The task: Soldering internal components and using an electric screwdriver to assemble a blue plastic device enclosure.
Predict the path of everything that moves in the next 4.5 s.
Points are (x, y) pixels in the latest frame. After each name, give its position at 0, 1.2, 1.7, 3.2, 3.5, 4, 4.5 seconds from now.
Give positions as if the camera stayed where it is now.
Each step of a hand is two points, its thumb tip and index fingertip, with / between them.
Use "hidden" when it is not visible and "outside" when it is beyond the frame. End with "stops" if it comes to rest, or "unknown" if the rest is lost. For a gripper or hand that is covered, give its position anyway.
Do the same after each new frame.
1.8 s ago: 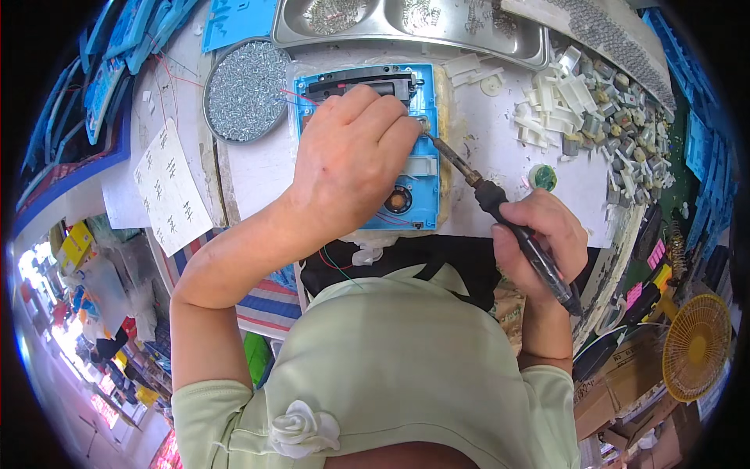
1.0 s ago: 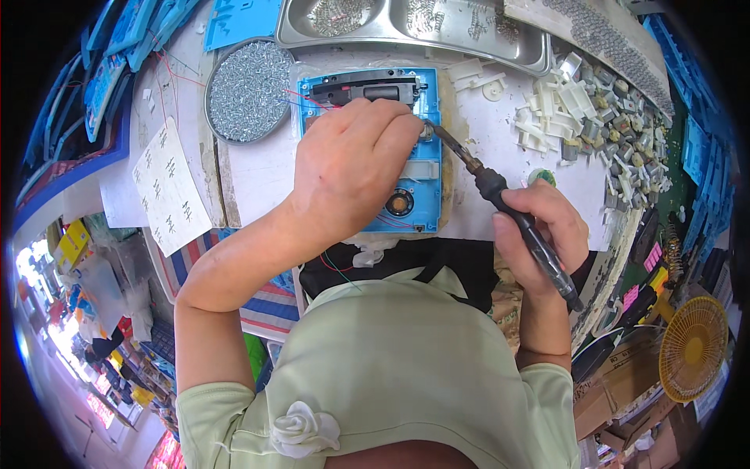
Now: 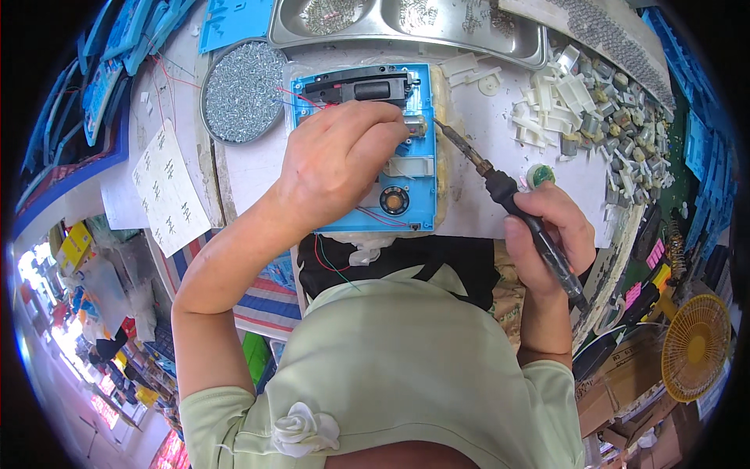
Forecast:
left hand: (385, 138)/(401, 127) (384, 151)/(408, 128) (380, 152)/(409, 128) (390, 133)/(407, 112) (390, 127)/(404, 114) stops
right hand: (502, 215)/(523, 194) (486, 224)/(508, 202) (496, 221)/(516, 203) (494, 206)/(513, 186) (495, 206)/(512, 185) (486, 208)/(503, 187) (498, 208)/(518, 189)

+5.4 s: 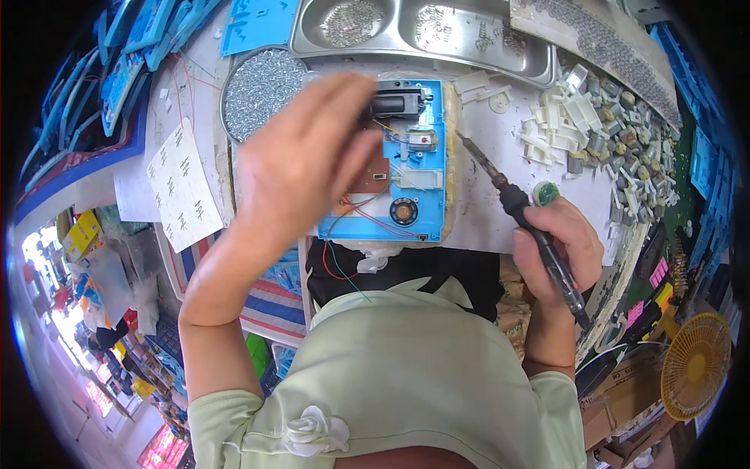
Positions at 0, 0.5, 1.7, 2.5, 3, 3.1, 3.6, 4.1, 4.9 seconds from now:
black soldering iron: (527, 223) (529, 220) (526, 184) (417, 104) (427, 115) (474, 124) (491, 201) (467, 199) (478, 195)
left hand: (370, 131)/(377, 92) (316, 123)/(311, 109) (375, 132)/(372, 122) (383, 132)/(380, 122) (376, 131)/(365, 123) (376, 133)/(361, 126) (375, 127)/(358, 126) stops
right hand: (512, 226)/(532, 206) (513, 225)/(535, 206) (505, 214)/(537, 175) (395, 125)/(383, 74) (417, 129)/(403, 82) (441, 131)/(443, 82) (474, 212)/(488, 185) (454, 204)/(453, 185) (471, 205)/(462, 189)

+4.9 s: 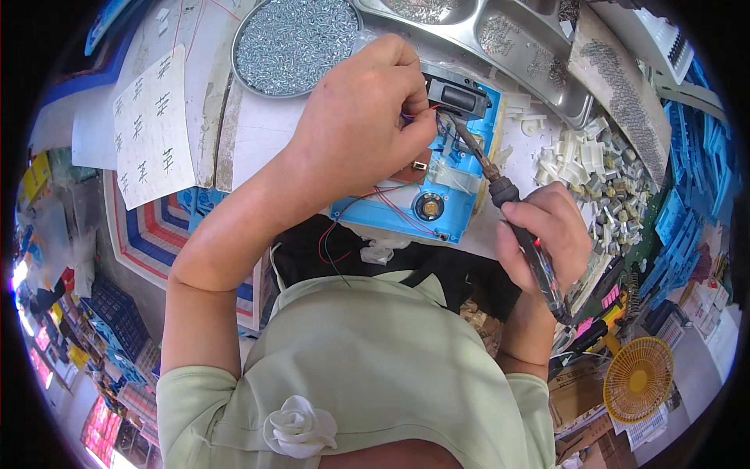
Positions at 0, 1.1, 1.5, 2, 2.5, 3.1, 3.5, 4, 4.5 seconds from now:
black soldering iron: (514, 211) (510, 205) (516, 221) (530, 233) (587, 218) (510, 161) (565, 254) (521, 264) (515, 259)
left hand: (424, 111)/(406, 107) (421, 112)/(407, 106) (422, 111)/(406, 106) (423, 116)/(409, 108) (443, 168)/(453, 157) (444, 162)/(441, 152) (424, 183)/(434, 176) (415, 185)/(424, 179) (418, 186)/(423, 179)
right hand: (499, 216)/(509, 204) (496, 206)/(503, 192) (500, 227)/(512, 215) (514, 236)/(533, 224) (542, 237)/(585, 211) (471, 168)/(500, 127) (545, 271)/(571, 247) (511, 272)/(517, 252) (507, 266)/(507, 245)

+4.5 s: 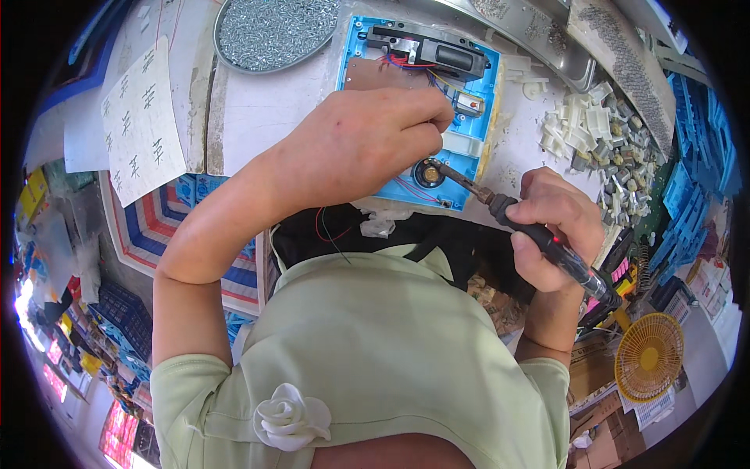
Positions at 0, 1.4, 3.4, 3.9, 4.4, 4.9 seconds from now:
black soldering iron: (525, 226) (532, 224) (593, 289) (586, 317) (588, 330) hidden
white and yellow sign board with solder drops: (627, 59) (627, 59) (643, 80) (710, 140) hidden (642, 391)
left hand: (418, 153)/(422, 145) (411, 158)/(422, 150) (572, 31)/(566, 25) (658, 168)/(670, 116) (643, 207)/(716, 254) (592, 291)/(643, 346)
right hand: (517, 235)/(516, 211) (523, 233)/(527, 204) (590, 297)/(601, 278) (583, 324)/(593, 308) (583, 334)/(594, 321) (602, 327)/(616, 316)

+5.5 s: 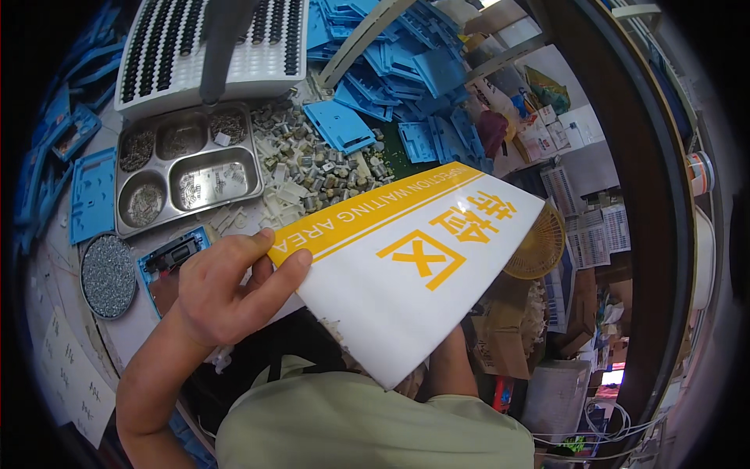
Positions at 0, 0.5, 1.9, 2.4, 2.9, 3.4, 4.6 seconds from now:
black soldering iron: hidden hidden (399, 277) (314, 252) (321, 260) (499, 272) hidden
white and yellow sign board with solder drops: (410, 258) (412, 245) (300, 136) stops
left hand: (265, 260)/(304, 251) (276, 245)/(319, 230) (188, 186)/(187, 170) (176, 291)/(175, 284) (201, 309)/(204, 296) (177, 307)/(176, 298) (201, 287)/(201, 271)
right hand: (408, 274)/(409, 258) (409, 276)/(409, 261) (408, 283)/(404, 265) (321, 254)/(316, 232) (325, 262)/(324, 243) (506, 270)/(505, 264) (216, 264)/(230, 256)

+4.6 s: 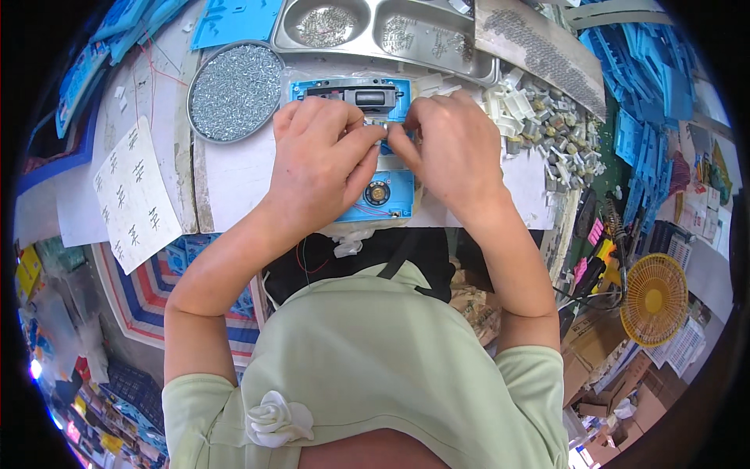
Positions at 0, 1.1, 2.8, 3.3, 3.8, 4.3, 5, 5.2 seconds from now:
blue plastic back cover: hidden hidden hidden (670, 92) (622, 110) (372, 144) (354, 147) (355, 146)
left hand: (367, 149)/(381, 130) (374, 154)/(388, 128) (357, 154)/(372, 126) (345, 162)/(360, 133) (329, 128)/(339, 91) (344, 167)/(309, 98) (318, 178)/(292, 133) (318, 180)/(297, 139)
right hand: (398, 130)/(419, 130) (415, 125)/(419, 128) (573, 86)/(578, 79) (677, 113)/(675, 118) (624, 168)/(616, 148) (413, 190)/(440, 138) (401, 181)/(402, 128) (411, 199)/(399, 145)

